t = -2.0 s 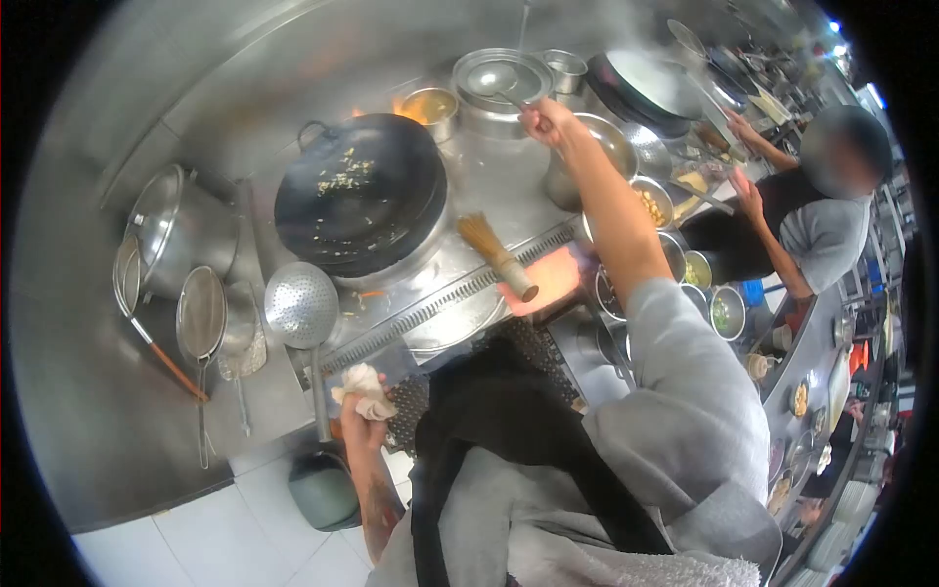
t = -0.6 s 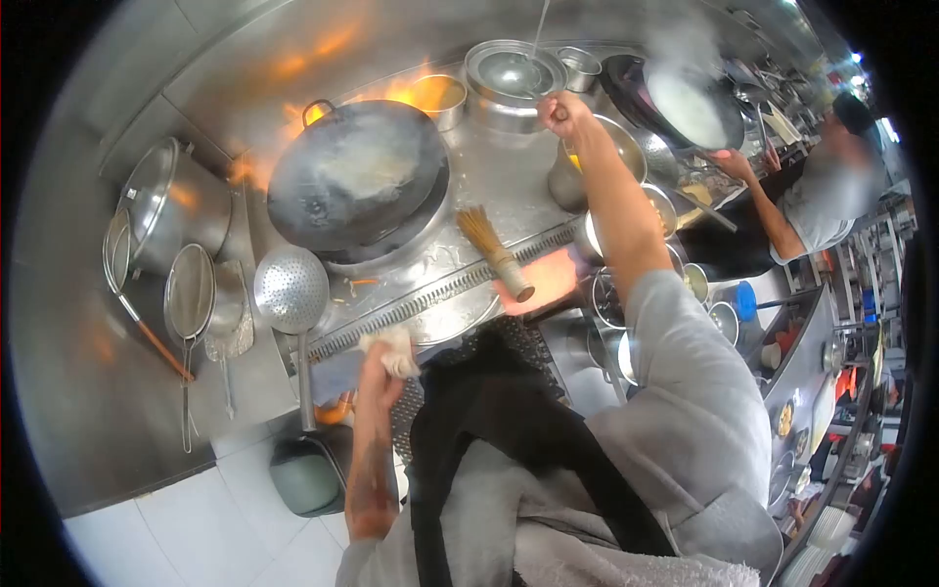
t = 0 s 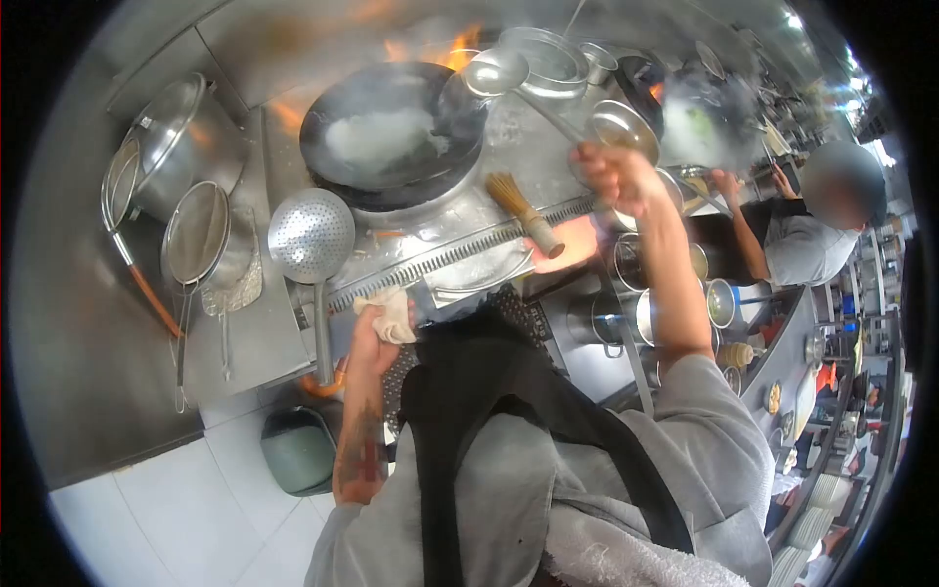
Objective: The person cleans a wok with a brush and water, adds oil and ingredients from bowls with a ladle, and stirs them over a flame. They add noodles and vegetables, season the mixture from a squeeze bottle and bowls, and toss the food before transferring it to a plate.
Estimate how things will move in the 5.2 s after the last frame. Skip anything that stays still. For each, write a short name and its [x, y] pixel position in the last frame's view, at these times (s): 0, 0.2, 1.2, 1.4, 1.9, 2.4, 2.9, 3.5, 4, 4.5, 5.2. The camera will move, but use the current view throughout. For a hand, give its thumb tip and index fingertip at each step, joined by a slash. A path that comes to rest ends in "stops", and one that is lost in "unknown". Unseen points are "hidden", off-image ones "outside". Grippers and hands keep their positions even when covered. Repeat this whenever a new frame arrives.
long steel ladle with wooden grip: [546, 113] [561, 138] [565, 231] [565, 231] [565, 231] [565, 231] [565, 231] [565, 231] [565, 231] [565, 231] [560, 211]
bamboo wok brush: [524, 214] [524, 214] [591, 116] [537, 52] [377, 136] [365, 145] [416, 92] [512, 180] [539, 146] [390, 202] [520, 211]
small white cloth: [387, 314] [390, 320] [426, 241] [425, 216] [421, 187] [386, 197] [389, 191] [391, 214] [363, 204] [375, 218] [415, 184]
left hand: [380, 309]/[400, 293] [383, 315]/[404, 301] [420, 234]/[438, 224] [414, 201]/[434, 198] [415, 175]/[420, 178] [385, 190]/[389, 195] [390, 179]/[393, 183] [388, 197]/[394, 202] [371, 191]/[372, 197] [394, 227]/[363, 218] [408, 171]/[414, 173]
right hand: [591, 152]/[580, 155] [592, 230]/[586, 222] [596, 134]/[590, 115] [576, 93]/[573, 63] [393, 127]/[398, 124] [380, 145]/[380, 139] [426, 96]/[424, 93] [567, 222]/[557, 180] [584, 189]/[581, 164] [444, 236]/[438, 203] [565, 261]/[577, 246]

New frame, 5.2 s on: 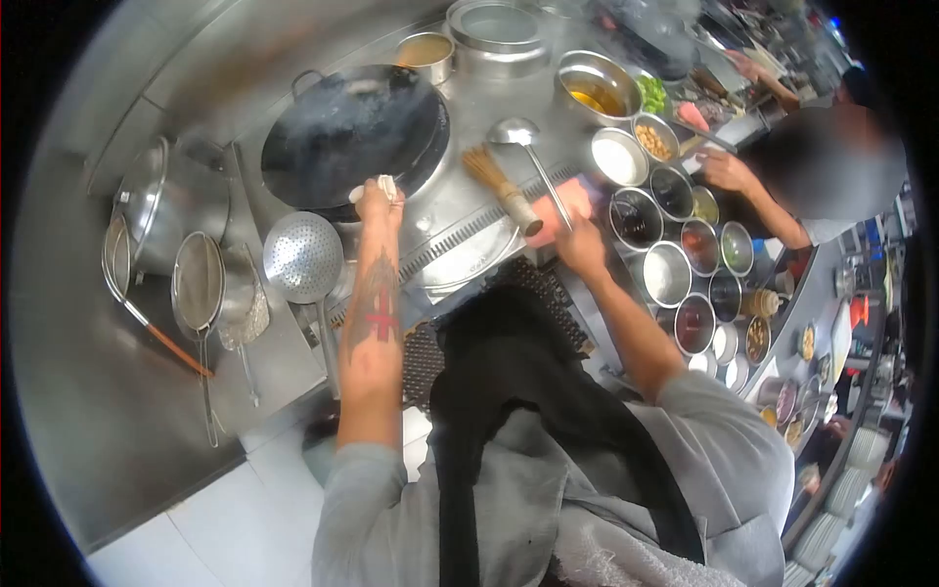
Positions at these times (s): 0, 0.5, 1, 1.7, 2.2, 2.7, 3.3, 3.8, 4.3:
black wok: [351, 138] [355, 138] [355, 138] [355, 138] [355, 138] [351, 129] [333, 138] [335, 154] [434, 136]
long steel ladle with wooden grip: [544, 179] [538, 38] [529, 54] [512, 32] [471, 60] [494, 91] [472, 140] [479, 155] [542, 199]
small white cloth: [380, 189] [381, 262] [378, 299] [383, 294] [384, 220] [381, 188] [257, 215] [290, 226] [391, 230]
left hand: [369, 179]/[376, 179] [378, 258]/[384, 244] [375, 297]/[379, 283] [380, 292]/[386, 274] [368, 207]/[391, 201] [367, 171]/[374, 172] [272, 214]/[265, 217] [294, 211]/[299, 219] [396, 225]/[401, 220]
right hand: [554, 233]/[565, 215] [559, 81]/[561, 85] [539, 84]/[542, 86] [527, 30]/[535, 31] [518, 95]/[517, 98] [550, 208]/[547, 203] [545, 221]/[546, 213] [520, 250]/[521, 253] [580, 269]/[584, 255]

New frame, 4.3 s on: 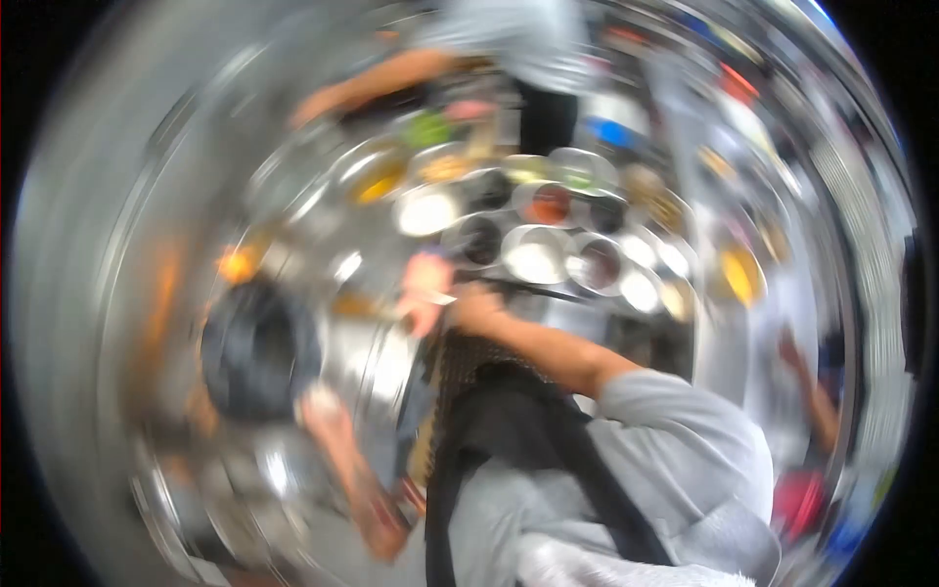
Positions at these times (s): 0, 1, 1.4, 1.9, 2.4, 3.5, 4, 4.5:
small white cloth: [314, 401] [482, 353] [513, 365] [542, 376] [516, 394] [445, 384] [447, 346] [441, 349]
left hand: [313, 396]/[316, 389] [479, 349]/[483, 337] [512, 363]/[506, 353] [537, 377]/[527, 370] [532, 383]/[517, 371] [452, 375]/[423, 355] [457, 348]/[432, 333] [421, 371]/[406, 356]
right hand: [460, 318]/[458, 304] [794, 257]/[804, 238] [783, 226]/[789, 208] [790, 222]/[794, 205] [776, 218]/[776, 206] [541, 396]/[535, 375] [611, 425]/[614, 410] [622, 417]/[625, 404]

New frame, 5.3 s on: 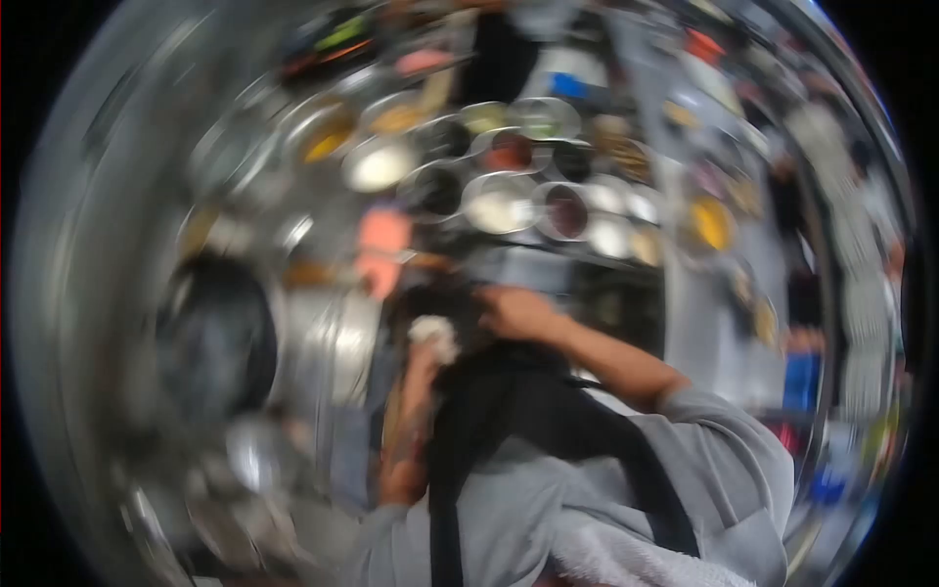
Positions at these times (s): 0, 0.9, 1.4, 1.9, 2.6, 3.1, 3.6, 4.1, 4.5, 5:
long steel ladle with wooden grip: [359, 252] [358, 141] [363, 118] [292, 191] [357, 264] [374, 262] stops
small white cloth: [431, 336] [259, 359] [339, 443] [345, 442] [313, 438] [339, 455] stops
handful of chopped red onion: hidden hidden hidden hidden hidden hidden [715, 179] [646, 87] [208, 317] hidden
left hand: [434, 335]/[431, 323] [235, 365]/[238, 356] [325, 442]/[332, 452] [325, 446]/[333, 459] [327, 428]/[315, 447] [462, 367]/[460, 372] [457, 359]/[454, 367] [424, 407]/[422, 413] [391, 457]/[391, 459] [437, 457]/[435, 457]
right hand: [488, 323]/[485, 296] [399, 176]/[409, 181] [397, 130]/[404, 138] [350, 202]/[343, 216] [432, 286]/[427, 276] [700, 169]/[701, 168] [714, 176]/[713, 176] [641, 92]/[629, 81] [198, 327]/[192, 321] [316, 359]/[304, 350]

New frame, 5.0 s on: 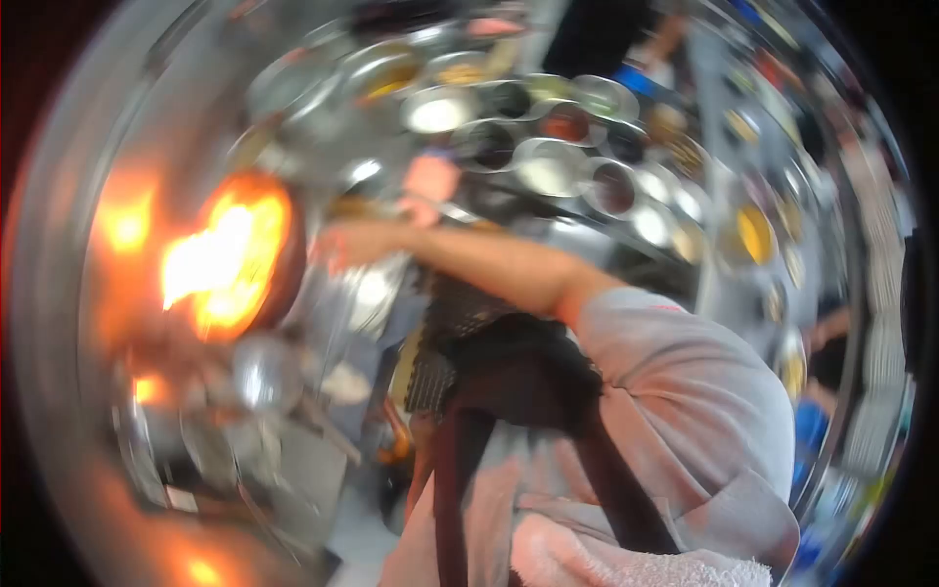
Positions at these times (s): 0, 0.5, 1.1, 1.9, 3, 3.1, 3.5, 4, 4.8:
long steel ladle with wooden grip: [403, 194] [403, 194] [403, 194] [426, 175] [629, 161] [573, 153] [349, 157] [569, 278] [624, 382]
small steel bowl for sliced meat: hidden [777, 304] [593, 279] [189, 292] [748, 297] stops
left hand: [439, 409]/[436, 409] [528, 313]/[518, 312] [568, 279]/[567, 265] [217, 301]/[203, 292] [559, 282]/[553, 284] [432, 279]/[421, 279] [301, 271]/[293, 270] [470, 424]/[472, 427] [484, 442]/[484, 445]
right hand: [339, 272]/[330, 263] [771, 319]/[763, 318] [631, 287]/[625, 284] [487, 235]/[497, 232] [672, 219]/[659, 215] [645, 211]/[627, 210] [422, 205]/[421, 188] [606, 332]/[609, 337] [584, 255]/[579, 259]

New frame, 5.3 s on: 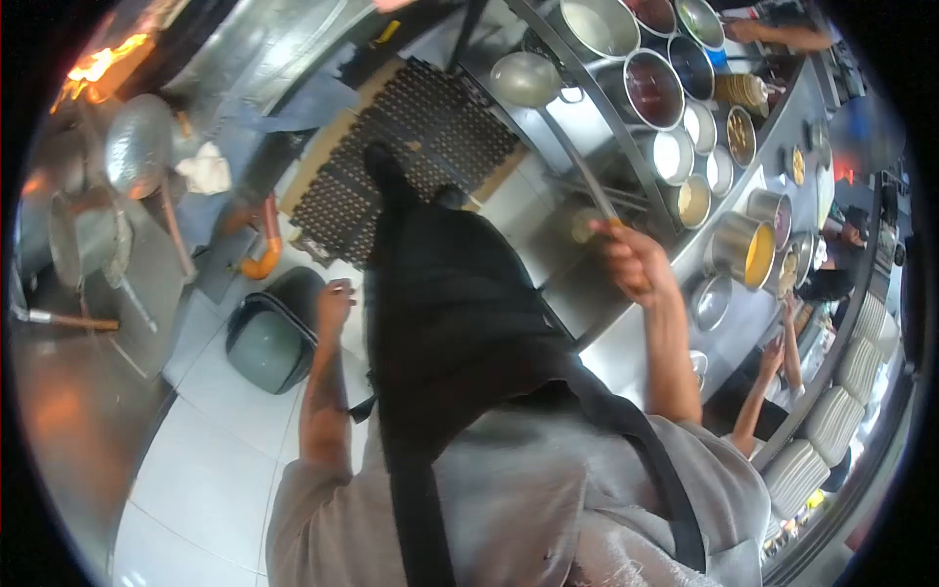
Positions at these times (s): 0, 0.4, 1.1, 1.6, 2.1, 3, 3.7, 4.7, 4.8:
long steel ladle with wooden grip: [575, 161] outside hidden outside outside hidden outside outside hidden
left hand: [348, 283]/[350, 281] [331, 256]/[333, 259] [181, 29]/[171, 22] outside outside [220, 26]/[209, 15] outside outside outside
right hand: [620, 228]/[598, 226] [567, 82]/[500, 91] outside [676, 34]/[669, 36] [646, 42]/[646, 52] outside [729, 104]/[706, 77] [681, 60]/[666, 50] outside

